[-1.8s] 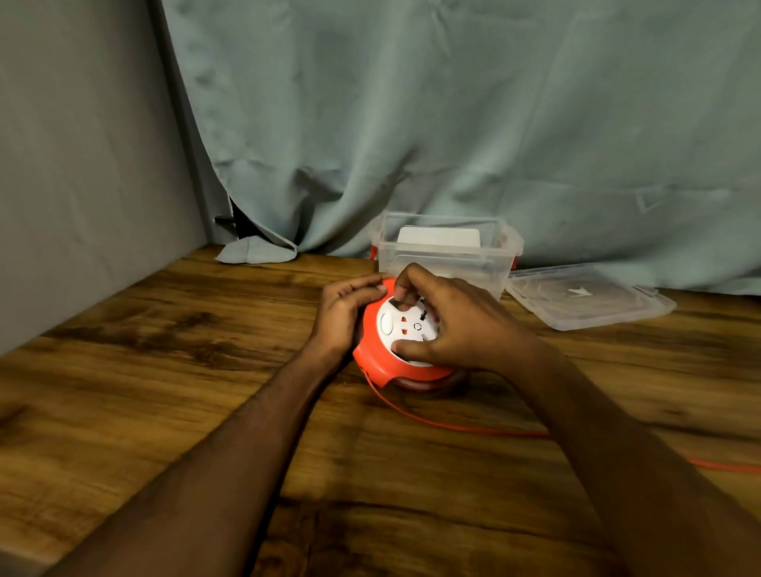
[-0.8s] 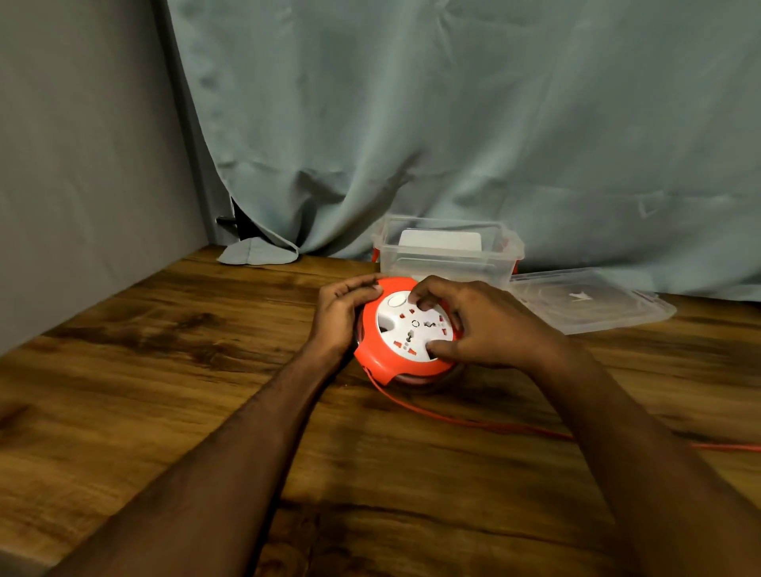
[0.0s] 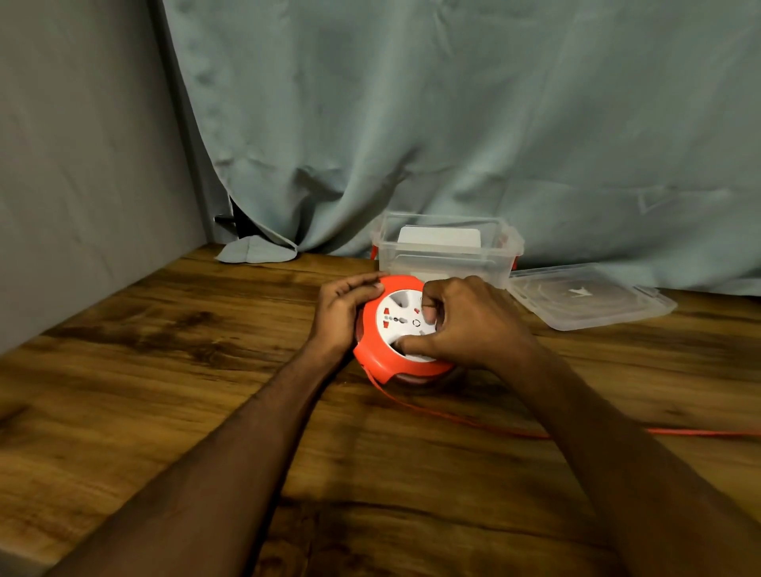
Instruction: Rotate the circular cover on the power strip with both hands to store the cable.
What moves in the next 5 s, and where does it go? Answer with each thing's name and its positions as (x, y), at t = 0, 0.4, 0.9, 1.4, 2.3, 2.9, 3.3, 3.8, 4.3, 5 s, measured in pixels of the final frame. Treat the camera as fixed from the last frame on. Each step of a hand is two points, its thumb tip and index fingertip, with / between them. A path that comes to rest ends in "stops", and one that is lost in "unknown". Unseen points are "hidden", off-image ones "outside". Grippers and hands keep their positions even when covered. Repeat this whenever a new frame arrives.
right hand: (397, 341)/(435, 319) (391, 332)/(392, 280) (385, 310)/(420, 287) (429, 340)/(384, 300) (384, 317)/(421, 294) (422, 341)/(399, 290) (415, 356)/(422, 292) (388, 328)/(439, 335) (424, 334)/(412, 299) (408, 351)/(452, 332)

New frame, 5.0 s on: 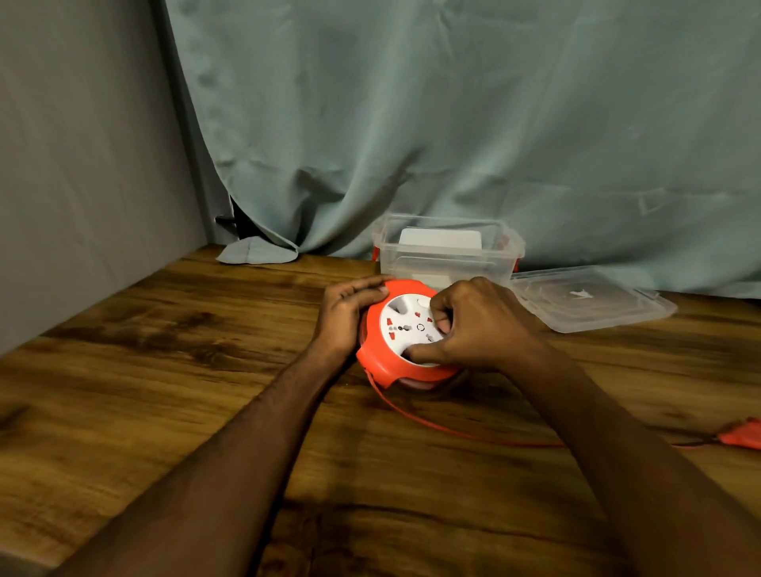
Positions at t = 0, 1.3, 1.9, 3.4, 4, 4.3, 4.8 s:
left hand: (383, 296)/(386, 281) (382, 294)/(388, 279) (388, 296)/(389, 283) (390, 299)/(394, 286) (391, 299)/(397, 286) (394, 308)/(402, 285) (386, 302)/(392, 280)
right hand: (410, 353)/(455, 334) (429, 356)/(427, 285) (401, 345)/(443, 324) (407, 355)/(447, 327) (449, 345)/(409, 295) (428, 361)/(422, 281) (416, 352)/(440, 309)

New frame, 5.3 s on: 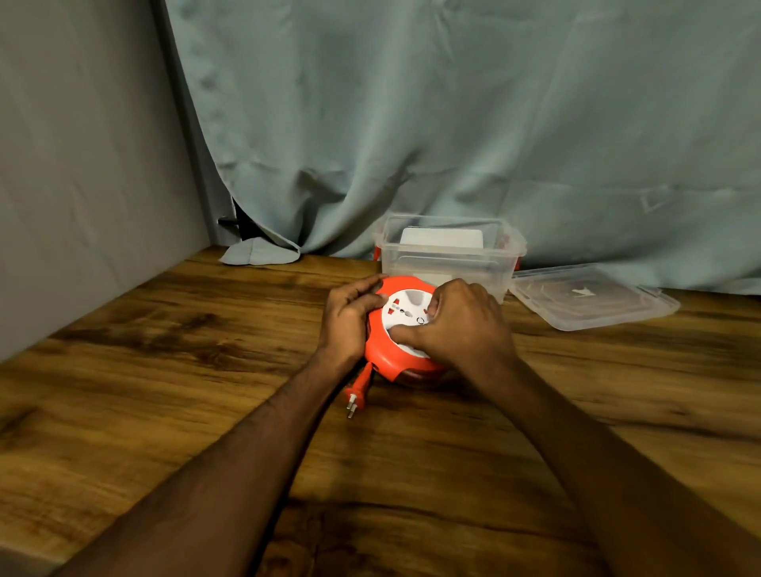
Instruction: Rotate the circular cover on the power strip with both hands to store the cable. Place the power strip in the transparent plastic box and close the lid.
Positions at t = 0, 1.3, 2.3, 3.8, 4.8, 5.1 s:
round orange and white power strip reel: (416, 328) (447, 423) (438, 455) (444, 448) (453, 286) (455, 315)
transparent plastic box with red latches: (448, 256) (448, 256) (445, 266) (437, 318) (468, 334) (468, 328)
left hand: (380, 304)/(386, 274) (421, 366)/(416, 373) (377, 252)/(382, 254) (344, 293)/(358, 306) (367, 292)/(382, 302) (371, 296)/(389, 303)
right hand: (389, 326)/(430, 306) (468, 373)/(492, 386) (485, 285)/(510, 271) (449, 414)/(464, 394) (474, 267)/(493, 231) (492, 282)/(500, 267)

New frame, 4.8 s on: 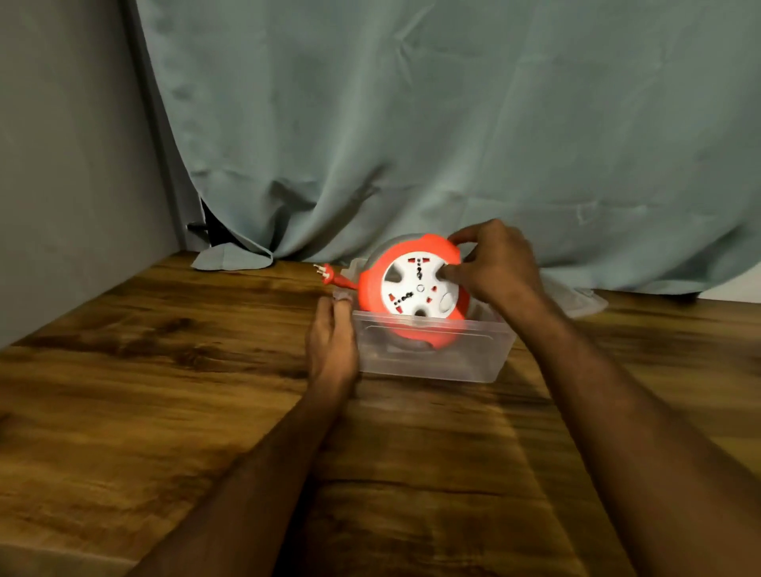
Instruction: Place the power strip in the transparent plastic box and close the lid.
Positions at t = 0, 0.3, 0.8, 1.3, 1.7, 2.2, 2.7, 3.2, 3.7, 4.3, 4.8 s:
round orange and white power strip reel: (415, 289) (417, 315) (425, 317) stops
transparent plastic box with red latches: (428, 331) (427, 326) (431, 324) (437, 323) (439, 321) (443, 325) (443, 326) (441, 328) (441, 331) stops
transparent plastic lid: (568, 297) (568, 297) (552, 293) (515, 265) (514, 204) (446, 240) (439, 280) (443, 285) (441, 286) stops
left hand: (339, 295)/(353, 304) (342, 299)/(359, 305) (346, 300)/(362, 314) (354, 296)/(371, 306) (353, 295)/(369, 313) (342, 285)/(355, 288) (353, 273)/(353, 258) (338, 270)/(351, 274) (353, 289)/(349, 267) (373, 278)/(364, 254) (367, 287)/(370, 277)
right hand: (433, 273)/(450, 241) (449, 285)/(456, 272) (491, 313)/(502, 313) (522, 282)/(524, 272) (565, 195)/(559, 189) (527, 213)/(547, 207) (498, 264)/(504, 266) (507, 276)/(511, 268) (500, 287)/(504, 269) (502, 296)/(505, 266) (491, 293)/(489, 290)

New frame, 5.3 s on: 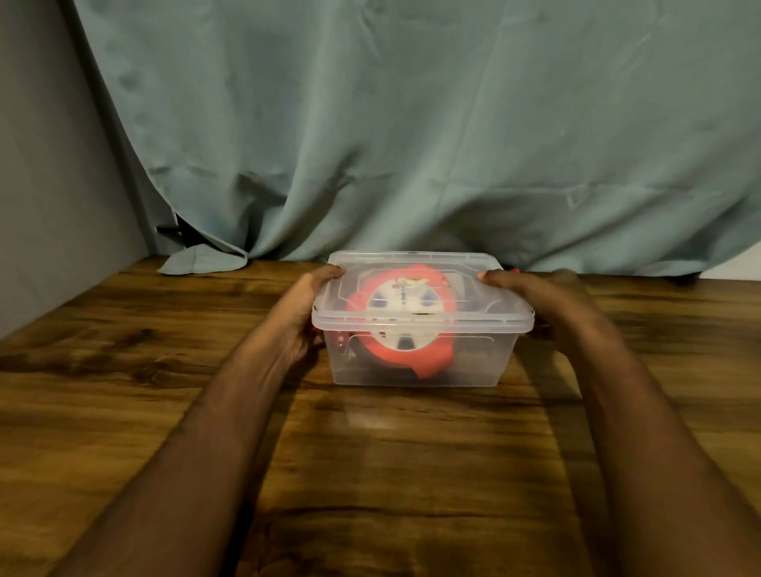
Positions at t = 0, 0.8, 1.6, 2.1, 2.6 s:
round orange and white power strip reel: (403, 320) (403, 320) (404, 318) (388, 269) (386, 251)
transparent plastic box with red latches: (420, 333) (417, 334) (411, 331) (396, 275) (395, 258)
transparent plastic lid: (420, 289) (417, 291) (411, 288) (394, 240) (395, 220)
left hand: (350, 270)/(355, 285) (349, 286)/(349, 279) (363, 285)/(350, 283) (355, 269)/(349, 246) (359, 243)/(352, 223)
right hand: (479, 274)/(497, 297) (486, 271)/(531, 279) (467, 280)/(479, 291) (424, 247)/(436, 261) (417, 220)/(435, 231)

